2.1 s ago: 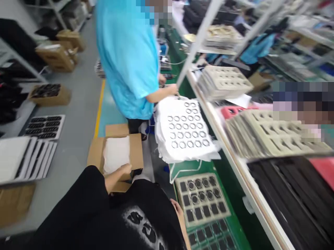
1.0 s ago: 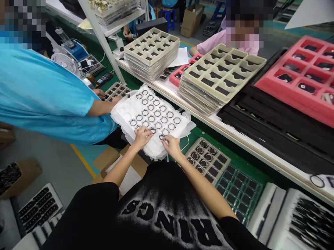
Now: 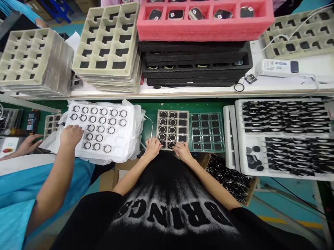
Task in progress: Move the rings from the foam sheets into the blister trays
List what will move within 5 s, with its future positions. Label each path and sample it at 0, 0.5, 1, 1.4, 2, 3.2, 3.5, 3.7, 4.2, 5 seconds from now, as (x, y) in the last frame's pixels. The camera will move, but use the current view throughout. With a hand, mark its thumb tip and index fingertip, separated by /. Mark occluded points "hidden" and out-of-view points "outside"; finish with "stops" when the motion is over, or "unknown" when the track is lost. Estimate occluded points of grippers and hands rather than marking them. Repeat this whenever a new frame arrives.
black ring: (172, 145) (182, 147) (185, 147) hidden hidden (182, 146) (182, 146) (182, 146) (182, 146) hidden
black ring: (108, 149) (108, 149) (108, 149) (108, 149) (107, 152) (169, 121) (185, 118) (185, 119) stops
black ring: (111, 130) (111, 130) (111, 130) (111, 130) (111, 130) (184, 132) (185, 130) (193, 129) (185, 114) (186, 113)
left hand: (162, 145)/(160, 145) (170, 145)/(167, 146) (183, 144)/(183, 141) (159, 144)/(160, 139) (110, 156)/(110, 154) (171, 122)/(168, 124) (186, 122)/(183, 123) (186, 123)/(183, 125) (183, 131)/(183, 126) (187, 138)/(189, 134)
right hand: (173, 148)/(171, 149) (183, 150)/(179, 150) (185, 151)/(182, 148) (169, 148)/(167, 148) (123, 130)/(125, 129) (185, 133)/(183, 133) (185, 133)/(181, 133) (193, 133)/(189, 133) (185, 118)/(182, 117) (207, 147)/(203, 146)

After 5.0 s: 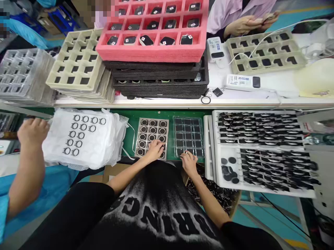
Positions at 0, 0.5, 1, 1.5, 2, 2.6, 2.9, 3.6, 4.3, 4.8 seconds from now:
clear blister tray: (188, 137) (159, 137) (154, 139) stops
black ring: (102, 121) (102, 121) (102, 121) (102, 121) (102, 121) (104, 126) (93, 125) (142, 136) (156, 123) (155, 122)
black ring: (92, 128) (92, 128) (92, 128) (92, 128) (92, 128) (82, 132) (81, 130) (120, 130) (143, 121) (145, 122)
left hand: (162, 148)/(165, 144) (146, 147)/(144, 141) (138, 150)/(136, 145) (130, 149)/(132, 145) (82, 150)/(85, 151) (85, 130)/(88, 129) (86, 126)/(88, 126) (120, 128)/(118, 133) (146, 124)/(145, 120) (145, 126)/(145, 125)
right hand: (183, 157)/(180, 157) (159, 154)/(160, 145) (160, 147)/(168, 139) (154, 147)/(158, 136) (103, 131)/(104, 127) (102, 127)/(106, 128) (92, 127)/(96, 127) (139, 135)/(142, 136) (154, 124)/(153, 125) (154, 125)/(154, 126)

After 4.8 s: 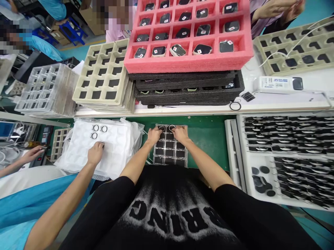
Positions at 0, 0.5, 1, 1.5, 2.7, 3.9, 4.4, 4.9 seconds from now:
black ring: hidden (175, 136) (175, 148) (175, 145) (170, 137) (173, 139) stops
black ring: hidden hidden hidden (161, 131) (161, 136) stops
left hand: (163, 133)/(162, 131) (159, 132)/(160, 132) (164, 127)/(165, 130) (163, 131)/(163, 132) (161, 140)/(162, 140) (125, 164)/(122, 164) (111, 167)/(110, 168) (110, 169)/(109, 169)
right hand: (172, 131)/(171, 132) (175, 135)/(174, 137) (175, 147)/(173, 148) (175, 147)/(173, 147) (172, 142)/(170, 142) (164, 158)/(161, 152) (125, 156)/(125, 149) (115, 151)/(117, 149)

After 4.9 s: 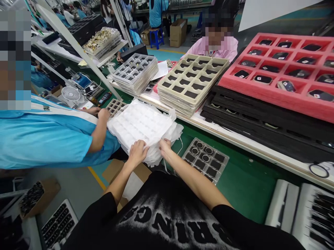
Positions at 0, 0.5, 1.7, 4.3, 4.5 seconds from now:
white foam sheet: (141, 125) (138, 123) outside (122, 196) (122, 196)
left hand: (148, 147)/(146, 146) (150, 148)/(146, 145) outside unknown
right hand: (155, 136)/(156, 136) (157, 134)/(159, 135) (124, 219)/(119, 207) (162, 195)/(163, 193) (168, 178)/(165, 178)

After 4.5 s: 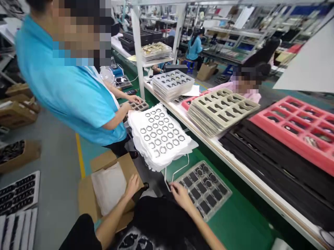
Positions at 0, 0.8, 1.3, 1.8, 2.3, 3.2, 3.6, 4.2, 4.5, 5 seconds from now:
black ring: (157, 153) (157, 157) (164, 151) (162, 150) (203, 181) (203, 185) stops
black ring: (152, 146) (149, 149) (154, 144) (155, 141) (163, 140) (196, 175) stops
left hand: (140, 173)/(144, 172) (146, 151)/(151, 151) (155, 146)/(154, 145) (155, 143)/(156, 143) (165, 142)/(164, 142) (194, 181)/(192, 181) (190, 183)/(190, 184) (169, 142)/(171, 141) (163, 136)/(163, 135) (170, 136)/(170, 135)
right hand: (171, 185)/(167, 184) (157, 157)/(157, 159) (163, 151)/(163, 153) (162, 150)/(161, 151) (201, 180)/(198, 180) (202, 198)/(197, 196) (199, 196)/(195, 193) (184, 156)/(180, 155) (169, 148)/(169, 148) (176, 141)/(175, 143)

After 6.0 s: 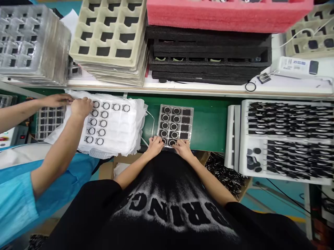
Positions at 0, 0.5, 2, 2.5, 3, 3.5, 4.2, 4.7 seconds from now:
black ring: (173, 143) (185, 145) hidden hidden hidden hidden (184, 145) (184, 145)
black ring: (126, 108) (126, 108) (126, 108) (112, 107) (107, 111) (153, 118) (185, 128) (184, 128)
black ring: (117, 107) (117, 107) (117, 107) (100, 114) (105, 119) (123, 115) (171, 125) (107, 126)
left hand: (163, 144)/(162, 146) (177, 142)/(176, 142) (118, 112)/(118, 112) (104, 114)/(105, 115) (109, 120)/(109, 120) (125, 116)/(123, 118) (177, 125)/(173, 128) (114, 123)/(111, 129)
right hand: (174, 146)/(172, 146) (188, 149)/(185, 148) (127, 116)/(127, 115) (111, 108)/(112, 110) (107, 113)/(109, 113) (153, 120)/(153, 119) (190, 128)/(185, 129) (189, 124)/(185, 124)

